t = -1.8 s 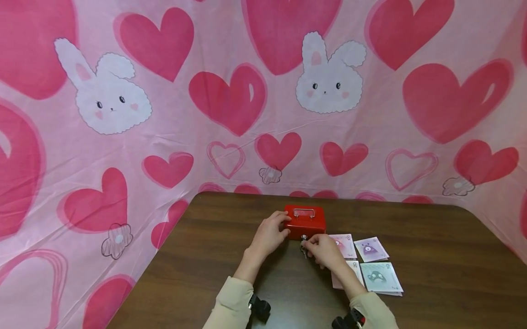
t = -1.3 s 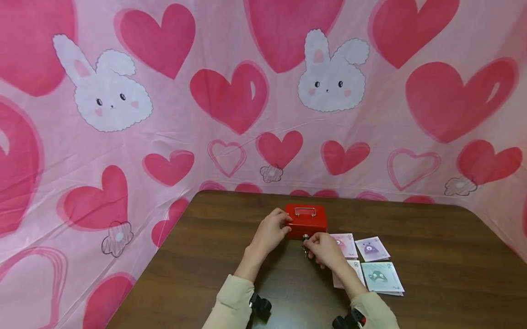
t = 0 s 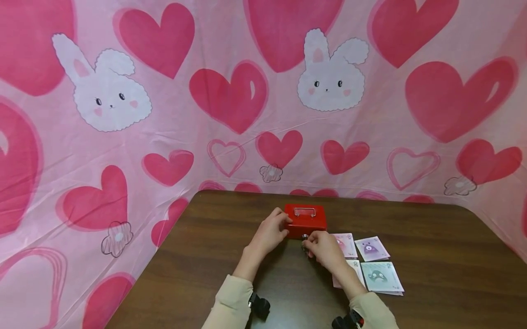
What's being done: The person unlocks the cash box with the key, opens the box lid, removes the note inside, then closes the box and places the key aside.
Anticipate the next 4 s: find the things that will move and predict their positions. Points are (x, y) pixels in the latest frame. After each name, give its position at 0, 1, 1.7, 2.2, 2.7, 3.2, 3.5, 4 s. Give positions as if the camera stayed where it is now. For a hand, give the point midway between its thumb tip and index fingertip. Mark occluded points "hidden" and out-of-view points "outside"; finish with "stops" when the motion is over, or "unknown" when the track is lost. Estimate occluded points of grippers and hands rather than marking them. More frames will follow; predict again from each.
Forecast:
small silver keys on a ring: (305, 246) (305, 246) (305, 246) (305, 246) (306, 247) (305, 248) (303, 253) (303, 264)
right hand: (305, 248) (305, 246) (305, 244) (304, 242) (303, 242) (303, 246) (301, 250) (302, 266)

